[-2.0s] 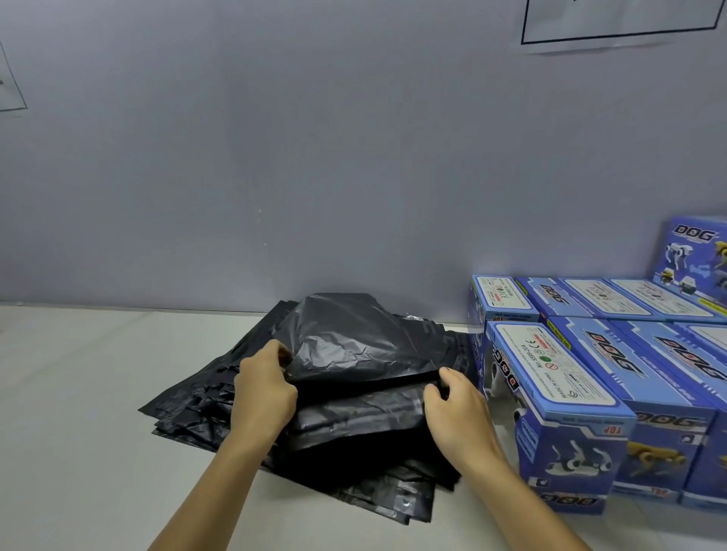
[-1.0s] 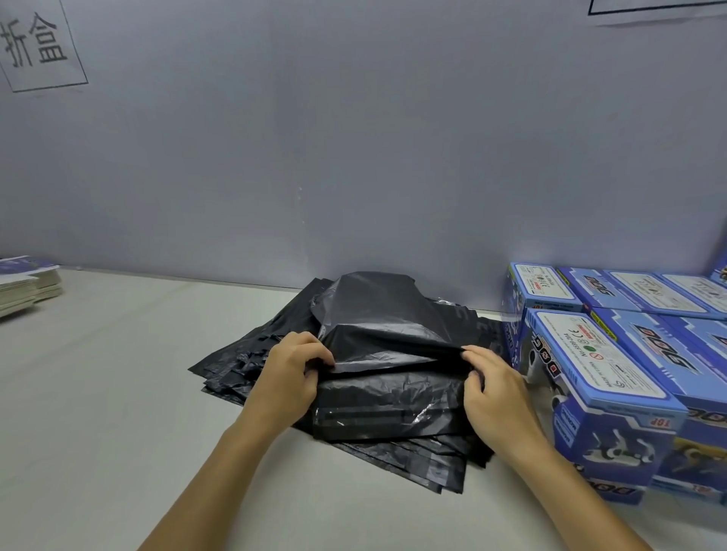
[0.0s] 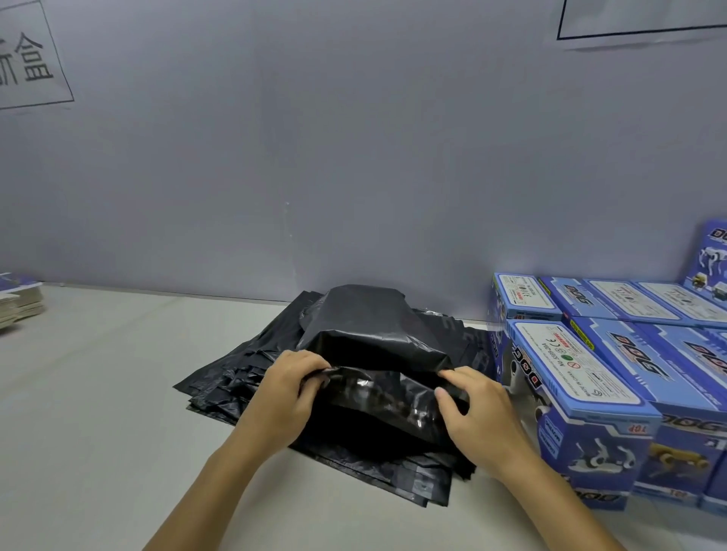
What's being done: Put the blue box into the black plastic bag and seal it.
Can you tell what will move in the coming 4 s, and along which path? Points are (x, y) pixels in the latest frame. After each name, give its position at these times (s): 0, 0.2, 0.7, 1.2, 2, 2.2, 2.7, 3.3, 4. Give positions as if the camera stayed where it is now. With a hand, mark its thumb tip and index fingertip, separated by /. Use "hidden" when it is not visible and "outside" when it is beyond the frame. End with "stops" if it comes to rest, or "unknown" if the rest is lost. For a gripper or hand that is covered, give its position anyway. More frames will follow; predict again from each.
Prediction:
black plastic bag with a box inside: (373, 354) (371, 357) (360, 359) (363, 359) (383, 356) (387, 362) (372, 363) stops
left hand: (318, 373)/(332, 373) (306, 355)/(321, 362) (296, 351)/(308, 364) (302, 360)/(316, 366) (326, 365)/(334, 370) (325, 348)/(339, 359) (310, 365)/(298, 388) (325, 384)/(347, 363) (335, 353)/(324, 335)
right hand: (437, 387)/(432, 368) (452, 384)/(424, 377) (416, 428)/(407, 355) (420, 391)/(405, 383) (447, 360)/(439, 366) (451, 358)/(444, 384) (421, 385)/(421, 410) (420, 399)/(415, 378) (391, 373)/(416, 360)

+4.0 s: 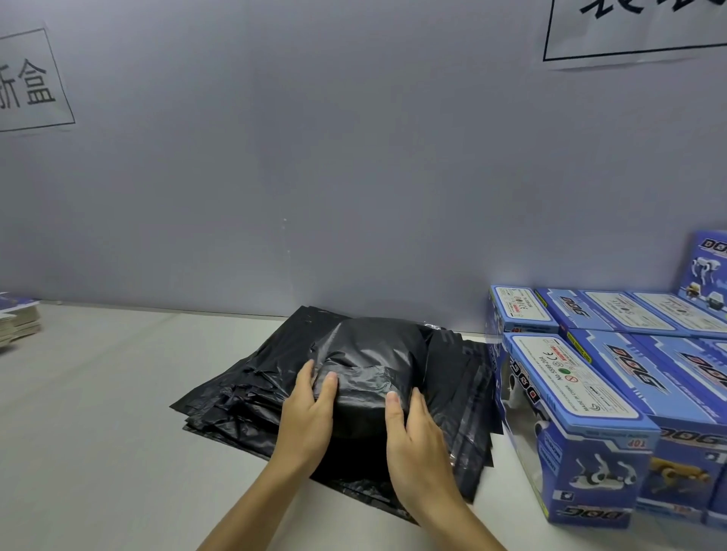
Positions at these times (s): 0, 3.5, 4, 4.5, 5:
blue toy dog box: (705, 272) (705, 272) (644, 279) (565, 287) (463, 299)
black plastic bag: hidden (407, 348) (407, 348) (407, 348) (351, 363)

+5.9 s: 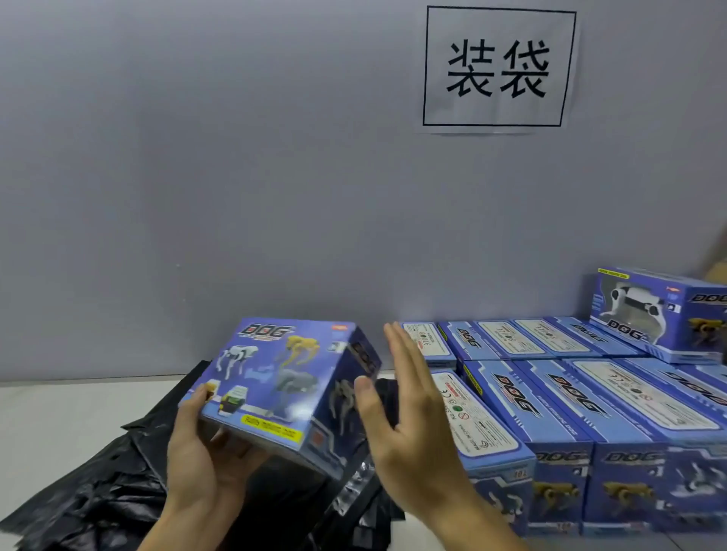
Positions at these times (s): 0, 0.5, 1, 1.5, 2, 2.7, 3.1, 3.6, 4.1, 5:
blue toy dog box: (290, 392) (305, 407) (331, 394) (313, 412) (318, 417) (311, 446) (300, 482) (312, 451) (325, 437) (343, 447)
black plastic bag: (176, 426) (176, 426) (226, 443) (203, 445) (197, 444) (167, 421) (176, 417) (185, 414) (193, 412) (233, 404)
left hand: (210, 382)/(232, 381) (237, 385)/(261, 380) (325, 502)/(321, 447) (279, 482)/(283, 440) (235, 502)/(273, 446) (227, 451)/(229, 466) (233, 430)/(231, 432) (235, 416)/(236, 411) (245, 418)/(252, 409) (300, 418)/(312, 408)
right hand: (360, 377)/(383, 320) (344, 409)/(348, 391) (370, 394)/(366, 373) (376, 396)/(343, 393) (385, 391)/(349, 397) (395, 395)/(343, 424) (372, 410)/(332, 437) (372, 398)/(369, 400) (362, 401)/(389, 384) (344, 427)/(381, 406)

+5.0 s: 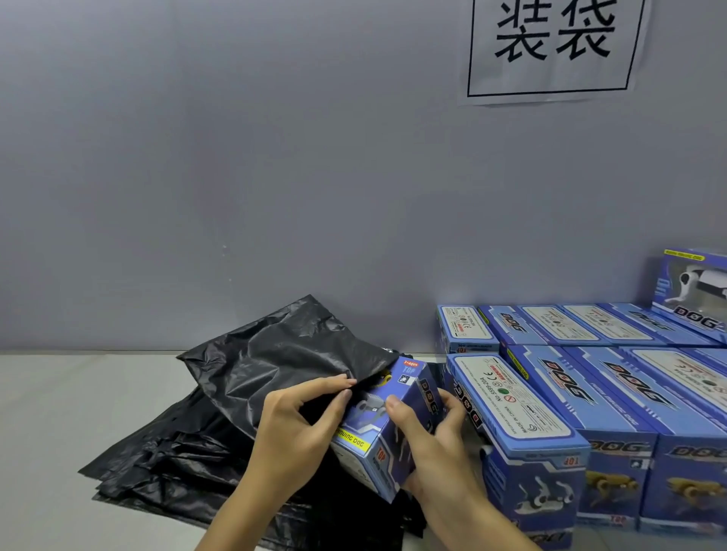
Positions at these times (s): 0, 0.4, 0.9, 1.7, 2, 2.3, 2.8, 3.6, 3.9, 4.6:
blue toy dog box: (384, 423) (386, 416) (367, 407) (377, 429) (368, 429) hidden hidden hidden hidden hidden
black plastic bag: (284, 369) (310, 357) (301, 348) (338, 361) (342, 366) (365, 377) (353, 387) (342, 415) (337, 424) (333, 423)
left hand: (342, 392)/(353, 383) (322, 380)/(282, 356) (313, 367)/(339, 380) (353, 391)/(348, 398) (343, 389)/(342, 400) (378, 428)/(373, 431) (320, 367)/(335, 396) (312, 381)/(317, 404) (300, 381)/(285, 374) (299, 389)/(306, 393)
right hand: (385, 403)/(422, 385) (376, 405)/(424, 379) (364, 411)/(409, 384) (395, 397)/(406, 390) (382, 402)/(397, 392) (401, 433)/(430, 387) (384, 425)/(410, 396) (396, 432)/(397, 437) (422, 393)/(408, 407) (394, 408)/(373, 405)

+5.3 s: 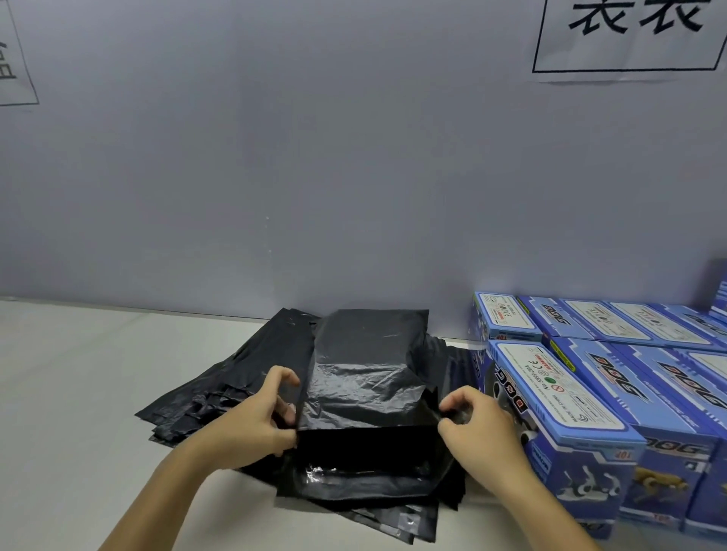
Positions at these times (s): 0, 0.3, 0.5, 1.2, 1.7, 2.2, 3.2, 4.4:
black plastic bag: (366, 400) (367, 402) (366, 401) (364, 396) (364, 383) (366, 379) (364, 385) (363, 389)
left hand: (293, 435)/(303, 388) (297, 417)/(304, 375) (287, 419)/(287, 387) (263, 434)/(299, 418) (265, 398)/(274, 402) (288, 419)/(297, 412) (281, 356)/(290, 381) (302, 378)/(328, 378)
right hand: (443, 421)/(438, 413) (451, 440)/(452, 428) (460, 440)/(441, 438) (455, 446)/(412, 418) (447, 439)/(416, 413) (421, 417)/(416, 415) (437, 385)/(438, 414) (410, 408)/(399, 392)

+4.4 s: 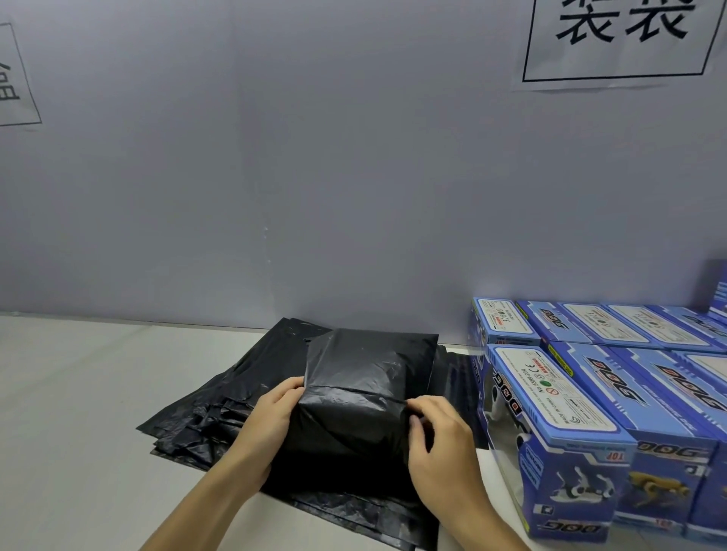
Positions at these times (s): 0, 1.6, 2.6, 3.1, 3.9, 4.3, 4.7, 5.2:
black plastic bag: (361, 398) (407, 335) outside outside outside hidden hidden hidden
blue toy dog box: (559, 440) (559, 440) (559, 440) (559, 440) (523, 401) (508, 403) (489, 402) (488, 378)
left hand: (302, 388)/(327, 387) (327, 376)/(346, 371) unknown
right hand: (410, 416)/(398, 400) (460, 323)/(466, 296) outside unknown

